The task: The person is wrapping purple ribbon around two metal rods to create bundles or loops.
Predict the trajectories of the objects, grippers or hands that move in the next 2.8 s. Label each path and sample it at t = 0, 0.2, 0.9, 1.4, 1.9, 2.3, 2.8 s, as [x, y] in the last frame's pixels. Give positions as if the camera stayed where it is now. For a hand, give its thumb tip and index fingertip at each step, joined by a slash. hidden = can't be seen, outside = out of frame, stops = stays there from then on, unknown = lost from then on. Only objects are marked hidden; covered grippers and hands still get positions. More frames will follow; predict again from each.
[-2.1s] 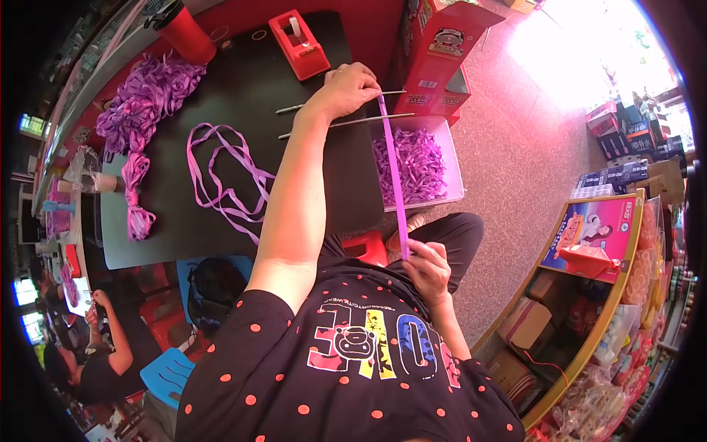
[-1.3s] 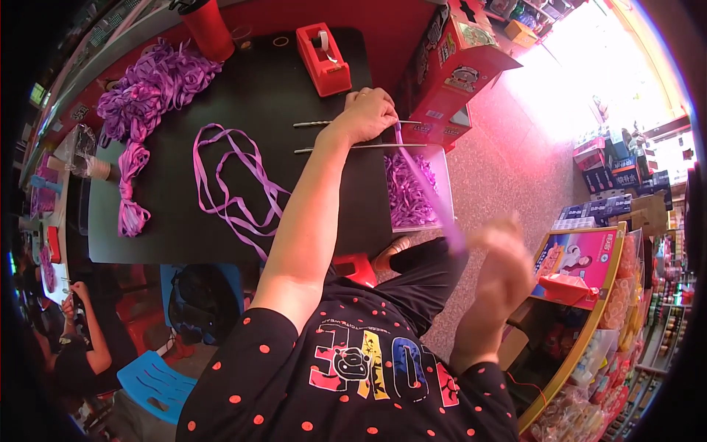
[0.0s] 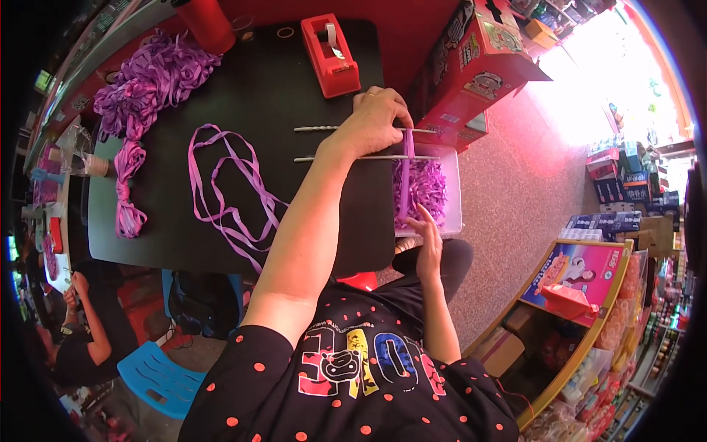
purple ribbon loop: [407, 175] [413, 187] [416, 117] [410, 147] [411, 148] [411, 142] [420, 144]
left hand: [398, 138]/[408, 129] [397, 134]/[408, 127] [395, 137]/[399, 129] [397, 135]/[402, 125] [468, 160]/[467, 184] [408, 146]/[429, 156] [394, 144]/[428, 141]
right hand: [430, 222]/[420, 207] [457, 245]/[441, 222] [479, 79]/[449, 63] [439, 170]/[419, 161] [452, 163]/[436, 165] [449, 142]/[432, 159] [437, 146]/[440, 130]

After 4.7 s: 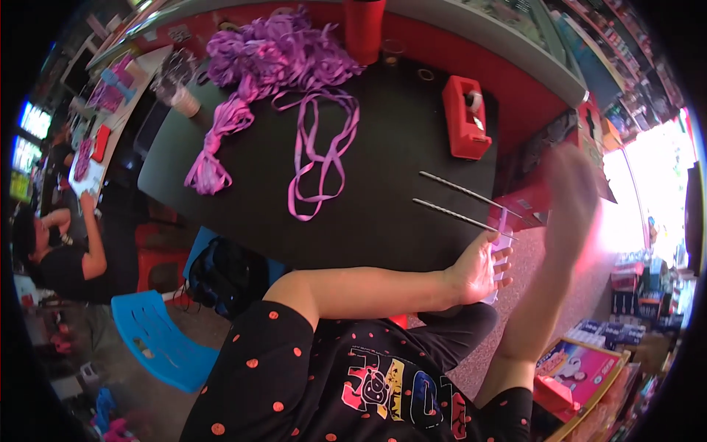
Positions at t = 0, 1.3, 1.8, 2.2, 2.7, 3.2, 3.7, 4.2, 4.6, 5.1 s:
piece of clear tape: hidden [482, 125] [484, 142] [520, 201] [514, 249] [512, 253] [518, 264] [502, 216] [501, 217] [499, 221]
left hand: [497, 233]/[506, 239] [500, 232]/[510, 237] [501, 231]/[515, 234] [503, 239]/[507, 238] [508, 253]/[501, 228] [507, 257]/[492, 224] [506, 257]/[494, 225] [509, 257]/[499, 227] [510, 258]/[498, 229] [504, 263]/[500, 229]
right hand: [564, 182]/[558, 174] [489, 136]/[491, 145] [484, 145]/[486, 150] [530, 192]/[516, 210] [524, 241]/[511, 256] [528, 250]/[513, 252] [522, 266]/[520, 264] [504, 219]/[506, 223] [502, 218]/[508, 222] [514, 220]/[503, 218]

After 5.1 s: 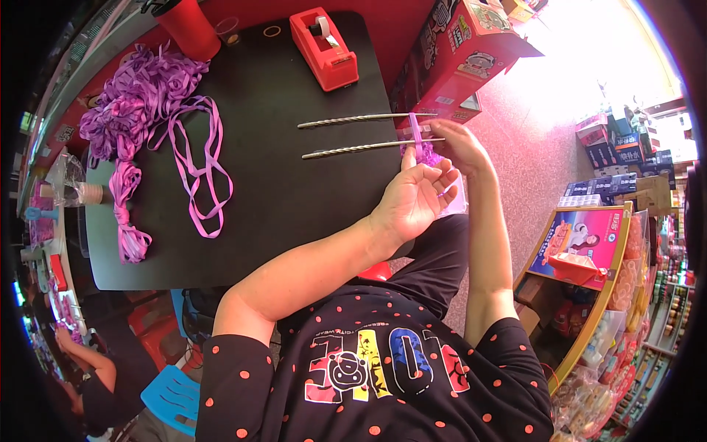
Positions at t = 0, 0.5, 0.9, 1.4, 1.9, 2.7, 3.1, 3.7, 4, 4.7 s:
left hand: [437, 174]/[420, 139] [432, 174]/[425, 144] [434, 175]/[425, 141] [433, 173]/[424, 137] [432, 172]/[425, 139] [430, 172]/[423, 141] [434, 170]/[420, 142] [433, 171]/[425, 138] [431, 169]/[425, 139] [240, 141]/[248, 125]
right hand: [432, 123]/[421, 127] [415, 134]/[399, 135] [420, 127]/[417, 132] [444, 119]/[434, 128] [420, 127]/[414, 131] [436, 125]/[435, 121] [428, 130]/[420, 123] [440, 136]/[420, 130] [431, 123]/[426, 104] [421, 111]/[417, 105]

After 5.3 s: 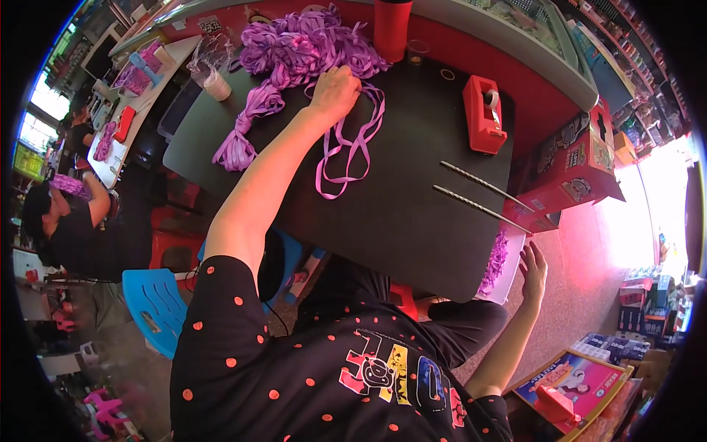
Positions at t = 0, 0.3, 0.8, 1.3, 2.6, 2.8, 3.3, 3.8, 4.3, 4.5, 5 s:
purple ribbon loop: [347, 144] [350, 143] [333, 119] [449, 265] [504, 202] [505, 205] [499, 211] [493, 211] [478, 225] [477, 229] [481, 242]
left hand: [357, 92]/[358, 88] [366, 98]/[370, 95] [307, 72]/[313, 65] [463, 258]/[480, 248] [523, 186]/[524, 182] [518, 196]/[519, 192] [512, 202]/[512, 198] stops
right hand: [529, 249]/[530, 243] [522, 281]/[520, 274] [515, 296]/[515, 286] [503, 292]/[509, 264] [512, 211]/[504, 204] [509, 211]/[503, 205] [508, 214]/[504, 207] [499, 212]/[498, 206] [463, 252]/[462, 251] [452, 256]/[456, 253] [449, 295]/[453, 290]

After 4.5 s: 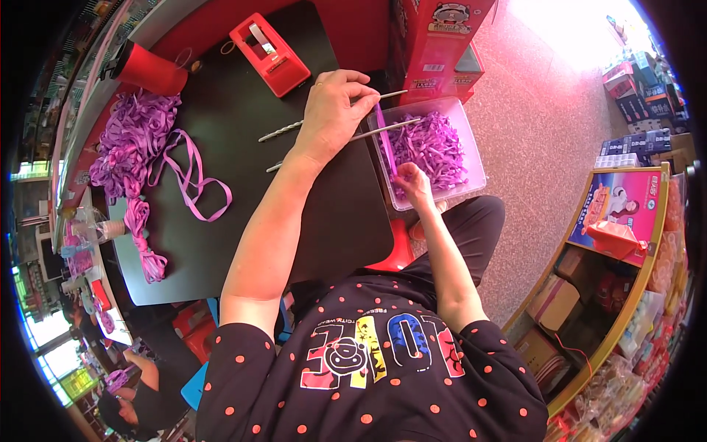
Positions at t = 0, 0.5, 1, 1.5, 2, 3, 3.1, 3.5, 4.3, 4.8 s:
purple ribbon loop: [386, 141] [393, 156] [402, 187] [404, 196] [383, 68] [390, 141] [390, 149] [391, 158] [382, 107] [379, 115]
right hand: [393, 176]/[395, 171] [411, 220]/[412, 213] [426, 276]/[426, 273] [431, 285]/[433, 277] outside [423, 173]/[408, 166] [432, 196]/[416, 188] [443, 226]/[424, 202] [405, 54]/[388, 51] [410, 138]/[399, 143]

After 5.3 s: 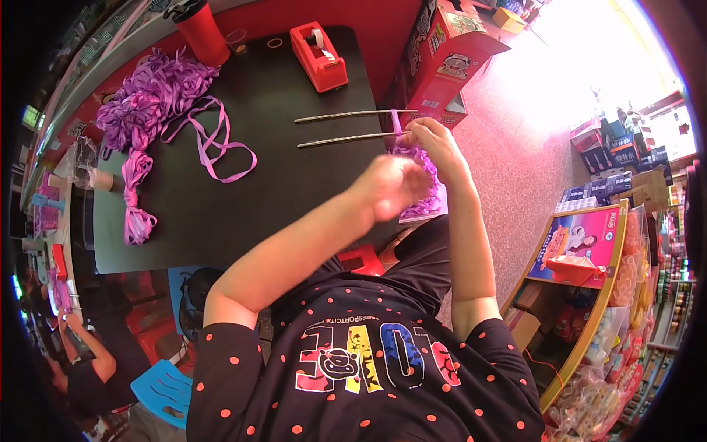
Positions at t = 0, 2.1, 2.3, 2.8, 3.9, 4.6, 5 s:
piece of clear tape: hidden [335, 51] [335, 50] [340, 58] [424, 138] [430, 154] [424, 126]
left hand: [414, 159]/[424, 160] [385, 131]/[409, 134] [388, 132]/[410, 134] [387, 132]/[405, 135] [423, 151]/[402, 134] stops
right hand: [414, 125]/[408, 128] [335, 43]/[341, 52] [334, 45]/[340, 52] [343, 51]/[347, 58] [424, 121]/[427, 146] [437, 151]/[437, 152] [428, 126]/[429, 127]

